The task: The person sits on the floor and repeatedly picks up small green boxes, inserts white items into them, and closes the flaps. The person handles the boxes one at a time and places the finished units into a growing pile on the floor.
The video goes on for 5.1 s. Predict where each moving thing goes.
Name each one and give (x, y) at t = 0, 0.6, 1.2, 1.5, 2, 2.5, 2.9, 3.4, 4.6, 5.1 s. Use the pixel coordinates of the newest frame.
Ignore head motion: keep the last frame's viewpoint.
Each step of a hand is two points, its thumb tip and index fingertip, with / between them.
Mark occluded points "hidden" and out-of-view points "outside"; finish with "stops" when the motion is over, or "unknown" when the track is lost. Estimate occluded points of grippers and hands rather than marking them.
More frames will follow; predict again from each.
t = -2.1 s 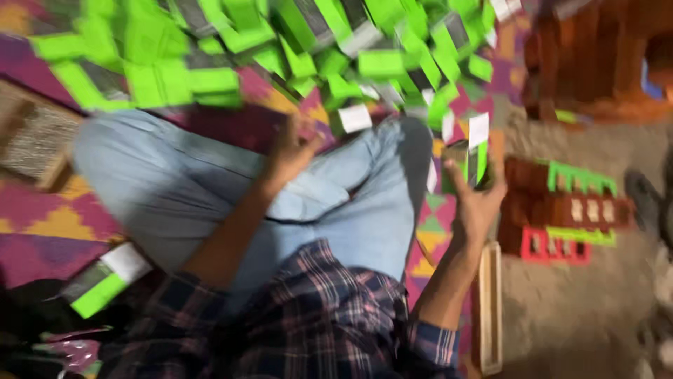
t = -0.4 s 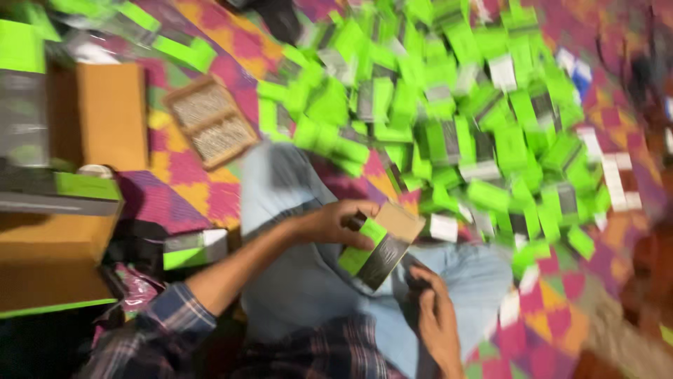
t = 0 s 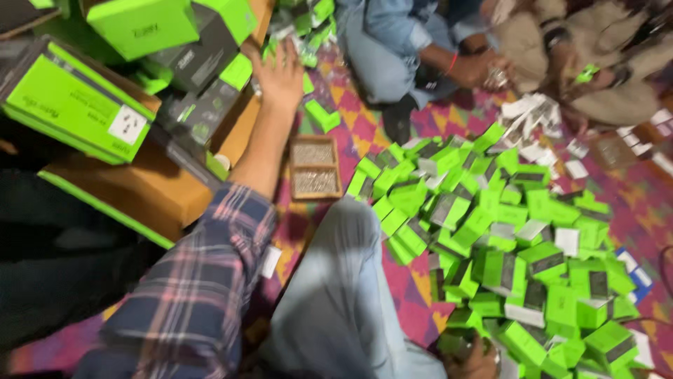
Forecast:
small green and black box: (461, 335) (434, 342) (422, 359) (428, 362) (430, 361) (430, 363) (422, 359) (432, 357) (445, 333) (428, 332)
left hand: (248, 47)/(278, 38) (437, 302)/(430, 293) (427, 368)/(431, 352) (434, 368)/(425, 345) (436, 370)/(426, 346) (437, 367)/(418, 347) (438, 353)/(415, 344) (440, 348)/(419, 338) (435, 337)/(435, 321) (416, 303)/(426, 311)
right hand: (446, 349)/(478, 326) (430, 349)/(466, 345) outside/(443, 357) outside/(449, 360) (419, 376)/(436, 363) (419, 378)/(437, 364) (424, 371)/(437, 355) (441, 365)/(449, 347) (437, 346)/(459, 345) (431, 354)/(455, 344)

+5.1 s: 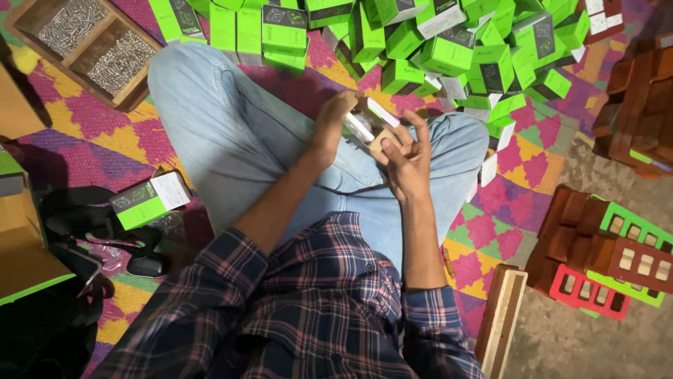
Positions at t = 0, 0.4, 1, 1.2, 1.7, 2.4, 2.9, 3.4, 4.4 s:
small green and black box: (370, 124) (378, 129) (479, 161) (543, 200) (555, 193) hidden hidden hidden hidden
small green and black box: (284, 28) (284, 28) (284, 28) (284, 28) (284, 28) (284, 28) (289, 16) (362, 151) (360, 148)
left hand: (347, 99)/(362, 100) (383, 147)/(382, 108) (369, 110)/(375, 116) (372, 123)/(370, 120) (390, 144)/(388, 139) (128, 9)/outside (296, 65)/(300, 5) (342, 165)/(373, 131) (346, 155)/(365, 125)
right hand: (383, 143)/(403, 115) (372, 156)/(393, 113) (471, 184)/(498, 153) (522, 193)/(560, 201) (536, 185)/(581, 193) (387, 200)/(403, 170) (399, 191)/(407, 173) (364, 181)/(395, 140) (355, 177)/(382, 136)

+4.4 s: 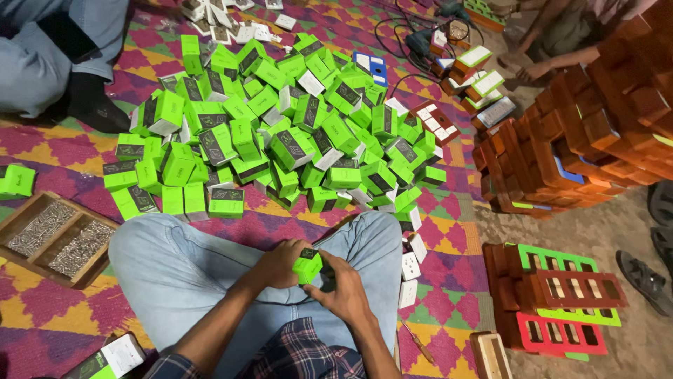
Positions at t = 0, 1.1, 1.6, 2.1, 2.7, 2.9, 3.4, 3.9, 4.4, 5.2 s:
small green and black box: (308, 265) (318, 272) (318, 259) (313, 265) (319, 275) (320, 280) (321, 257) (323, 256) (316, 247) (342, 258)
left hand: (301, 276)/(310, 247) (309, 282)/(317, 253) (302, 268)/(305, 239) (294, 278)/(325, 249) (291, 287)/(314, 279) (299, 291)/(303, 287) (320, 265)/(315, 250) (318, 244)/(320, 239) (303, 228)/(317, 232) (315, 248)/(322, 226)
right hand: (307, 288)/(319, 249) (314, 288)/(325, 255) (338, 267)/(339, 259) (320, 275)/(327, 256) (336, 263)/(336, 254) (323, 256)/(328, 262) (332, 248)/(343, 243) (325, 261)/(338, 235) (334, 258)/(340, 231) (349, 280)/(333, 240)

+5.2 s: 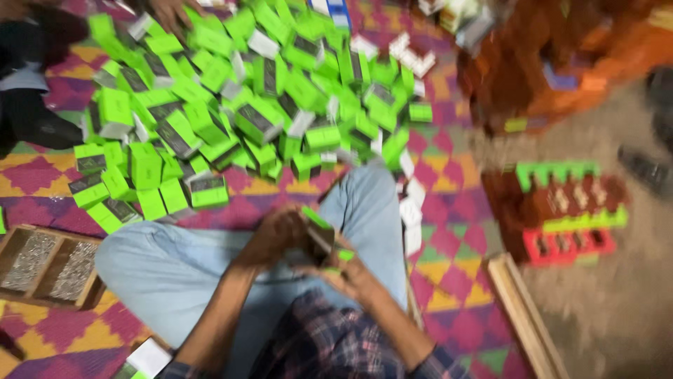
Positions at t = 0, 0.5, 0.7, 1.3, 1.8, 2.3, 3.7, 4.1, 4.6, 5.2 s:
small green and black box: (324, 236) (457, 211) (439, 210) (354, 253) hidden hidden hidden hidden hidden hidden
small green and black box: (175, 197) (175, 197) (175, 197) (175, 197) (175, 197) (156, 209) (289, 257) (293, 258) (288, 248) (285, 254)
left hand: (296, 232)/(299, 206) (312, 249)/(307, 235) (317, 254)/(314, 242) (344, 265)/(343, 225) outside (168, 212)/(169, 194) (295, 257)/(279, 233) (298, 256)/(281, 233) (295, 246)/(272, 227) (297, 253)/(271, 229)
right hand: (334, 259)/(311, 220) (439, 214)/(465, 209) (427, 213)/(460, 204) (361, 274)/(361, 230) (359, 262)/(354, 245) (330, 268)/(325, 255) (292, 287)/(304, 251) (297, 291)/(310, 258) (292, 279)/(299, 239) (295, 286)/(301, 241)

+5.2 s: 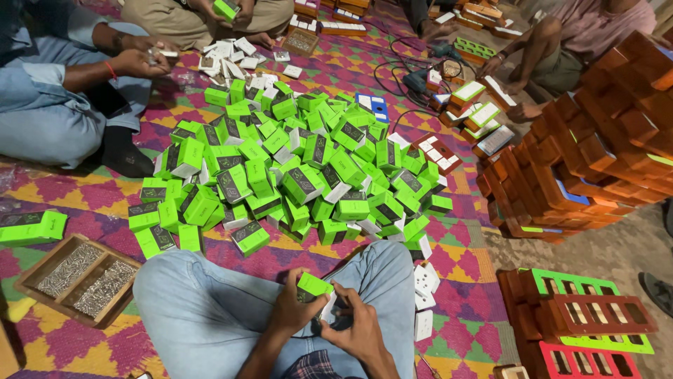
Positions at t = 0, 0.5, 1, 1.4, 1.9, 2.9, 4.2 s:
small green and black box: (316, 294) (320, 291) (316, 293) (318, 292) (327, 291) (333, 295) (325, 293)
left hand: (325, 296)/(306, 270) (334, 294)/(307, 269) (328, 294)/(304, 273) (331, 294)/(306, 277) (332, 292)/(315, 277) (332, 296)/(323, 286) (303, 279)/(319, 279)
right hand: (322, 323)/(335, 281) (338, 312)/(346, 273) (329, 318)/(336, 277) (337, 316)/(340, 282) (357, 302)/(360, 275) (342, 295)/(349, 276) (344, 298)/(346, 278)

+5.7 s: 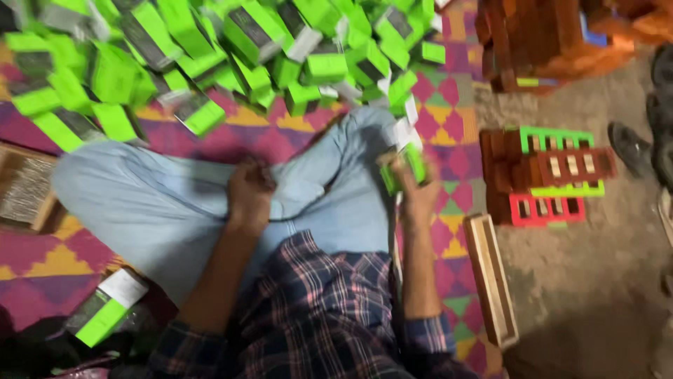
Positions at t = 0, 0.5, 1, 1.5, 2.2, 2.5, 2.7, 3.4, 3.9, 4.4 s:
small green and black box: (404, 163) (446, 144) (215, 289) hidden hidden hidden hidden hidden hidden hidden
small green and black box: (199, 114) (199, 114) (199, 114) (199, 114) (194, 110) (224, 139) (287, 181) (302, 201) (301, 199) (270, 166)
left hand: (253, 165)/(254, 165) (280, 174)/(275, 174) (207, 237)/(205, 192) (59, 110)/(36, 83) (215, 120)/(179, 86) (232, 149)/(212, 130) (270, 194)/(292, 164) (296, 222)/(310, 185) (294, 217)/(306, 179) (264, 170)/(266, 144)
right hand: (398, 170)/(411, 157) (435, 146)/(464, 136) (320, 213)/(311, 196) (341, 196)/(338, 186) (330, 188)/(324, 181) (325, 193)/(323, 182) (301, 219)/(319, 171) (296, 223)/(320, 188) (296, 221)/(314, 183) (320, 201)/(336, 184)

